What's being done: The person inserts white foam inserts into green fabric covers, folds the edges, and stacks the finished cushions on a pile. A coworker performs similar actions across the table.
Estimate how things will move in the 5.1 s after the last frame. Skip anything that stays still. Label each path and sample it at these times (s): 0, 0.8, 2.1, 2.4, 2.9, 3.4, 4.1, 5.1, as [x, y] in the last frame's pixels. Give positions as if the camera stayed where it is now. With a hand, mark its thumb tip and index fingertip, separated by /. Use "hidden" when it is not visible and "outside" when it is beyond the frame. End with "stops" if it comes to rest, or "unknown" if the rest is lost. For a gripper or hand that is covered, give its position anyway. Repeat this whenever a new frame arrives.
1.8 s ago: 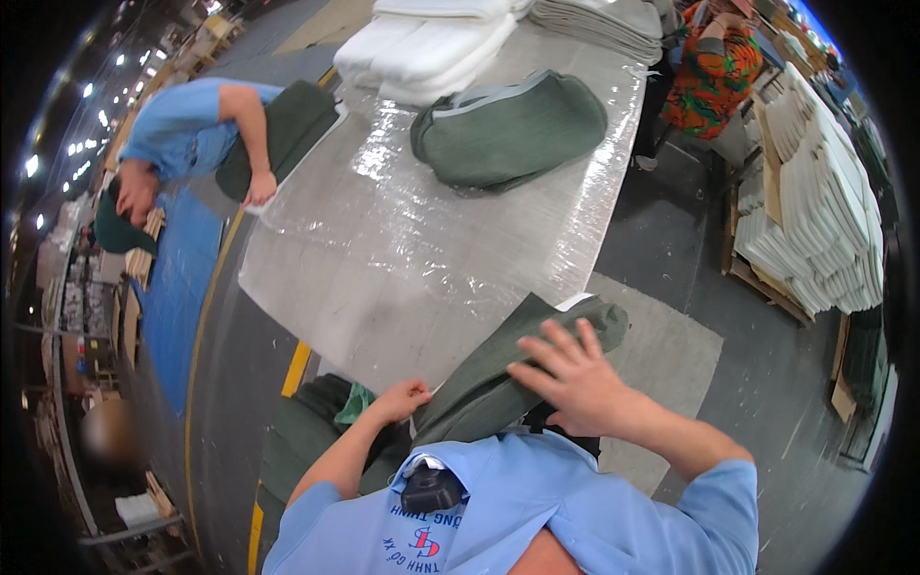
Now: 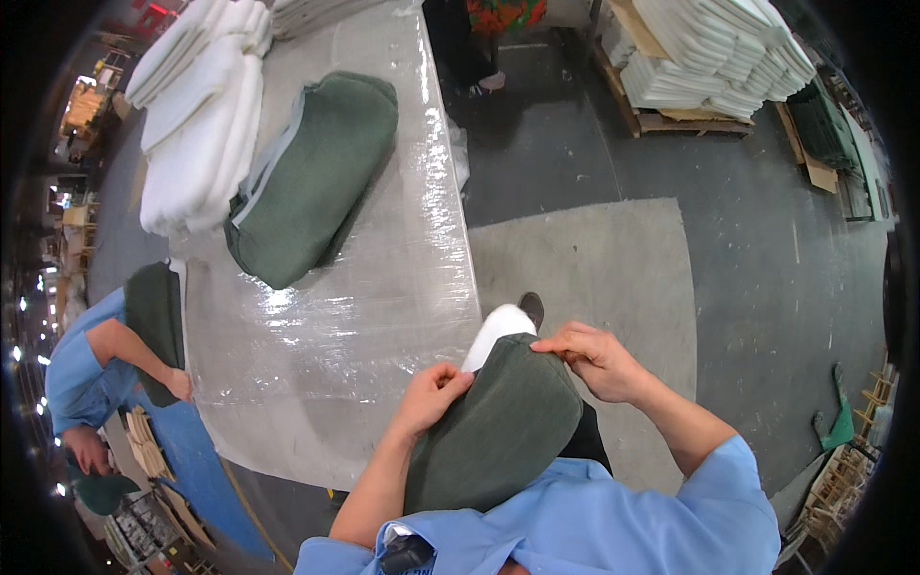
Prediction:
green fabric cushion cover with white foam insert: [496, 424] [477, 425] [486, 410] [454, 406] [485, 400] [471, 396] [458, 394] [466, 403]
left hand: [473, 382]/[465, 389] [490, 408]/[489, 406] [472, 351]/[460, 363] [448, 342]/[441, 362] [461, 329]/[456, 351] [463, 309]/[459, 332] [466, 298]/[462, 321] [467, 316]/[465, 322]
right hand: [572, 361]/[542, 347] [547, 376]/[537, 373] [510, 344]/[507, 339] [504, 325]/[493, 335] [515, 324]/[486, 342] [492, 342]/[481, 356] [481, 351]/[477, 362] [500, 308]/[500, 309]

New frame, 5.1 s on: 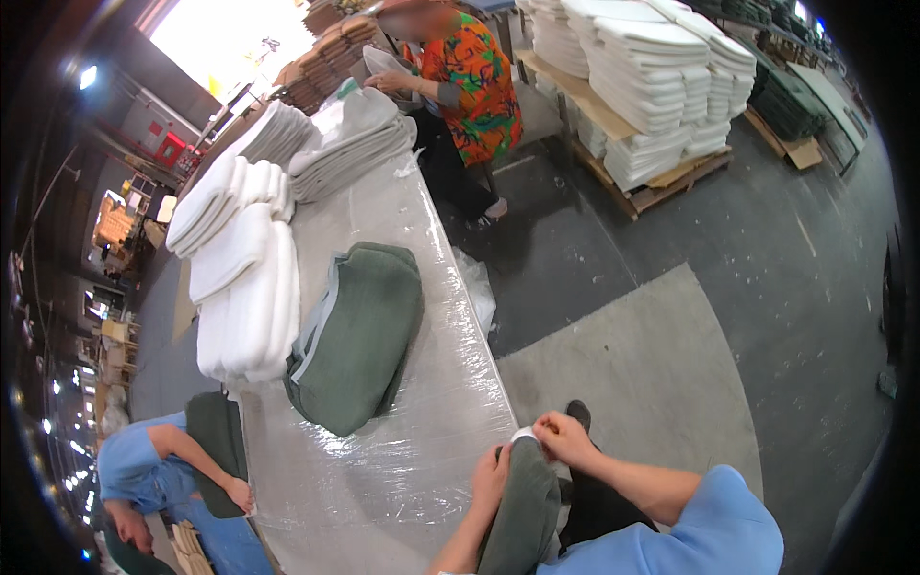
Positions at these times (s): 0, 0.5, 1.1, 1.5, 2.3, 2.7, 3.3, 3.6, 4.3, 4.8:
green fabric cushion cover with white foam insert: [520, 515] [532, 504] [532, 513] [508, 513] [526, 513] [537, 531] [540, 540] [540, 546] [544, 546] [532, 543]
left hand: [509, 443]/[509, 448] [514, 435]/[512, 440] [510, 445]/[506, 449] [498, 439]/[505, 441] [510, 449]/[505, 451] [526, 453]/[531, 461] [533, 475]/[527, 472] [541, 483]/[531, 479] [551, 490]/[542, 491] [543, 469]/[548, 473]
right hand: [536, 431]/[537, 431] [537, 419]/[539, 420] [531, 435]/[530, 436] [525, 437]/[522, 433] [541, 474]/[535, 466] [538, 446]/[538, 449] [545, 464]/[541, 463] [559, 472]/[555, 473] stops

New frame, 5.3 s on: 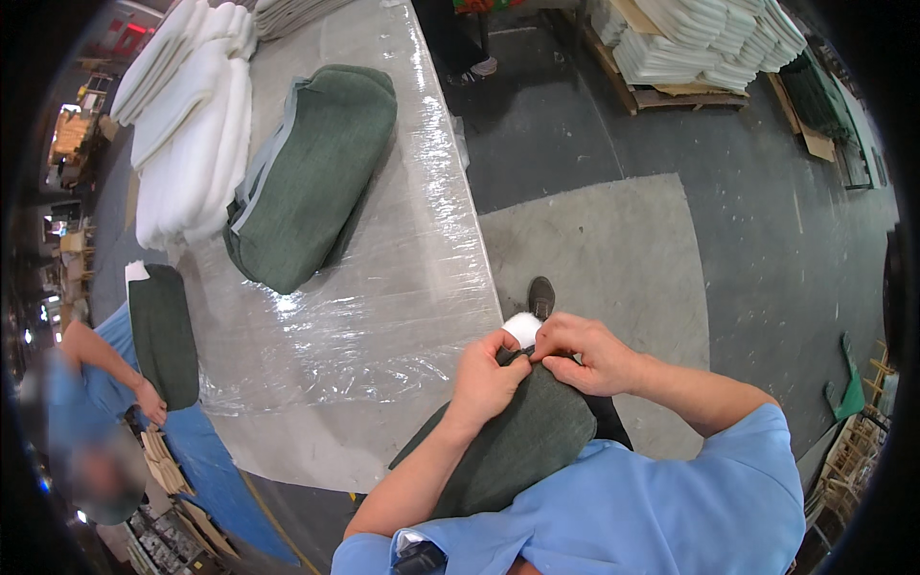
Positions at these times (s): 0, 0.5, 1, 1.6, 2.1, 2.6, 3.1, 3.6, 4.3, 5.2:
green fabric cushion cover with white foam insert: [510, 438] [511, 437] [511, 438] [514, 437] [512, 434] [513, 434] [514, 437] [511, 425] [515, 415] [510, 416]
left hand: [522, 360]/[519, 355] [524, 359]/[515, 372] [524, 361]/[515, 366] [528, 364]/[521, 367] [524, 360]/[511, 359] [523, 359]/[513, 360] [523, 359]/[515, 356] [518, 342]/[511, 343] [528, 318]/[523, 320] [528, 319]/[517, 323]
right hand: [550, 361]/[541, 357] [530, 343]/[522, 346] [528, 347]/[519, 345] [539, 348]/[531, 347] [547, 346]/[543, 335] [544, 339]/[538, 334] [548, 340]/[542, 334] [535, 334]/[537, 338] [533, 324]/[534, 332] [530, 330]/[527, 332]

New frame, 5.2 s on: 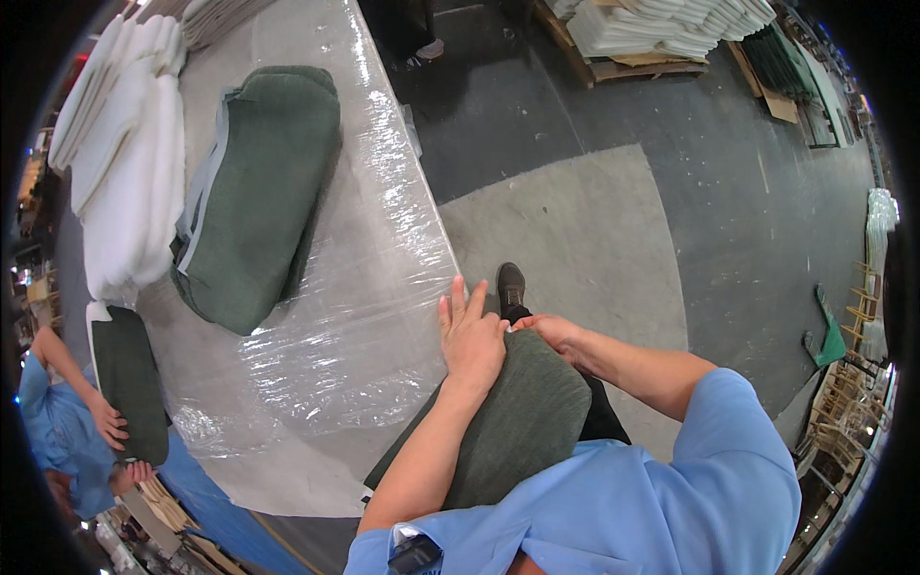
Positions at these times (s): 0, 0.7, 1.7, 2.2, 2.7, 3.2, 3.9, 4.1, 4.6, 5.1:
green fabric cushion cover with white foam insert: [500, 424] [490, 428] [447, 452] [399, 444] [425, 455] [454, 428] [441, 422] [446, 420] stops
left hand: [506, 324]/[494, 329] [495, 323]/[486, 321] [350, 527]/[348, 507] [344, 507]/[310, 474] [379, 461]/[316, 416] [429, 437]/[395, 374] [478, 317]/[467, 313] [480, 319]/[470, 318] [474, 306]/[473, 311] [472, 302]/[473, 308]
right hand: [508, 332]/[506, 335] [560, 303]/[532, 335] [518, 294]/[520, 315] [526, 405]/[509, 362] [450, 361]/[447, 334] [469, 342]/[460, 345] [476, 332]/[465, 345] [477, 335]/[465, 346] [479, 337]/[469, 347] [482, 328]/[474, 340]

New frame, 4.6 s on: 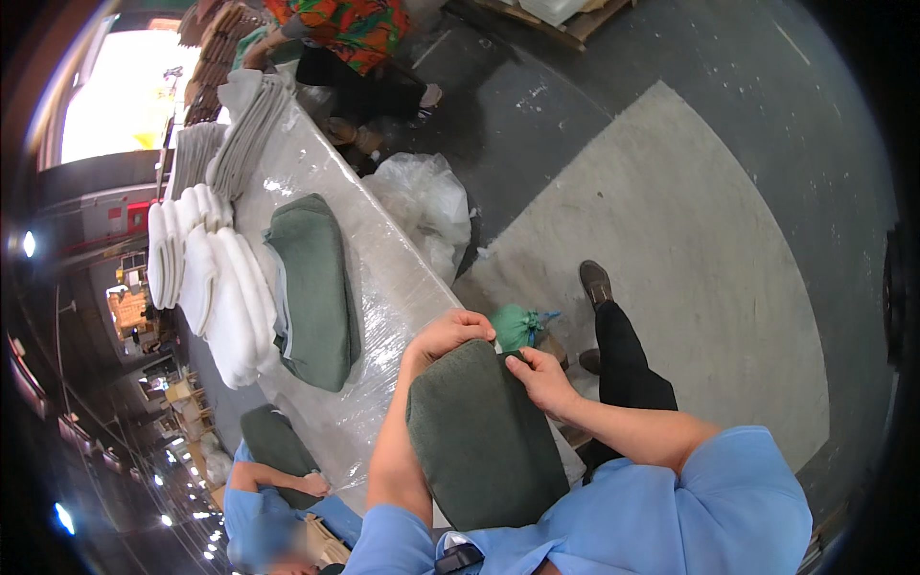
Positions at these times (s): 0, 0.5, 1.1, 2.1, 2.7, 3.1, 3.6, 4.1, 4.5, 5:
green fabric cushion cover with white foam insert: [484, 434] [483, 431] [505, 424] [539, 431] [559, 432] [566, 426] [537, 433] [530, 425] [519, 423] [510, 436]
left hand: [492, 333]/[494, 337] [490, 329]/[493, 335] [494, 319]/[496, 330] [509, 335]/[509, 343] [524, 340]/[522, 346] [547, 335]/[544, 343] [511, 380]/[517, 366] [500, 443]/[512, 421] [495, 441]/[510, 423] [491, 434]/[490, 421]
right hand: [507, 358]/[505, 368] [509, 349]/[508, 361] [516, 332]/[514, 348] [527, 341]/[522, 346] [548, 353]/[540, 360] [563, 348]/[552, 357] [550, 340]/[548, 346] [536, 308]/[525, 333] [521, 321]/[517, 328] [473, 354]/[471, 356]

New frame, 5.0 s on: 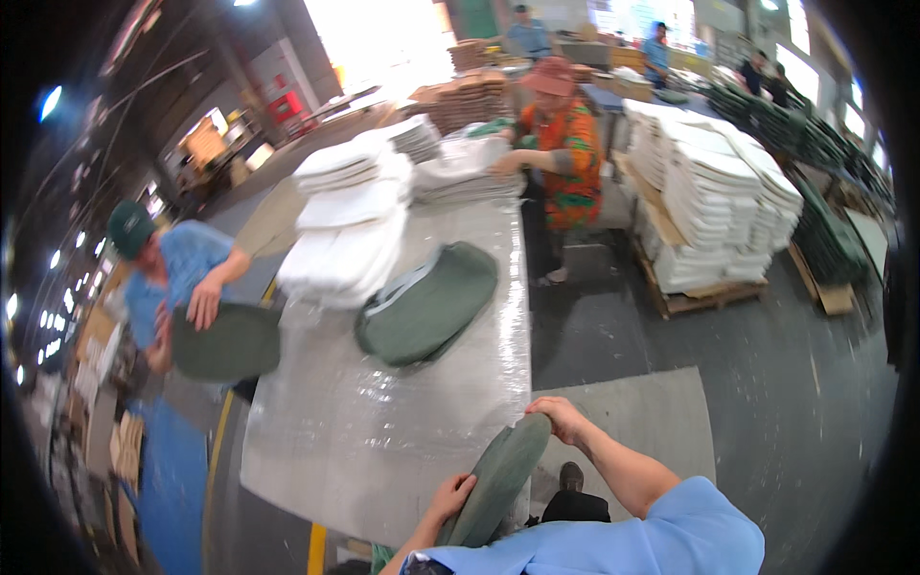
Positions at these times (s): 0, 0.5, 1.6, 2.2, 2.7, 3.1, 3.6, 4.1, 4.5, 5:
green fabric cushion cover with white foam insert: [496, 482] [491, 478] [499, 492] [477, 512] [455, 513] [411, 453] [416, 466] [499, 485] [511, 484] [526, 486]
left hand: [481, 474]/[475, 471] [453, 467]/[447, 470] [438, 508]/[438, 518] outside/[460, 561] [406, 567]/[420, 544] [370, 498]/[380, 490] [425, 450]/[444, 452] [483, 462]/[487, 467] [489, 441]/[484, 454] [497, 440]/[489, 457]
right hand: [533, 407]/[528, 408] [505, 409]/[508, 414] [477, 423]/[488, 421] [551, 461]/[505, 455] [506, 474]/[463, 464] [447, 434]/[437, 411] [464, 421]/[462, 421] [523, 444]/[516, 448] [542, 440]/[526, 448] [549, 436]/[528, 449]

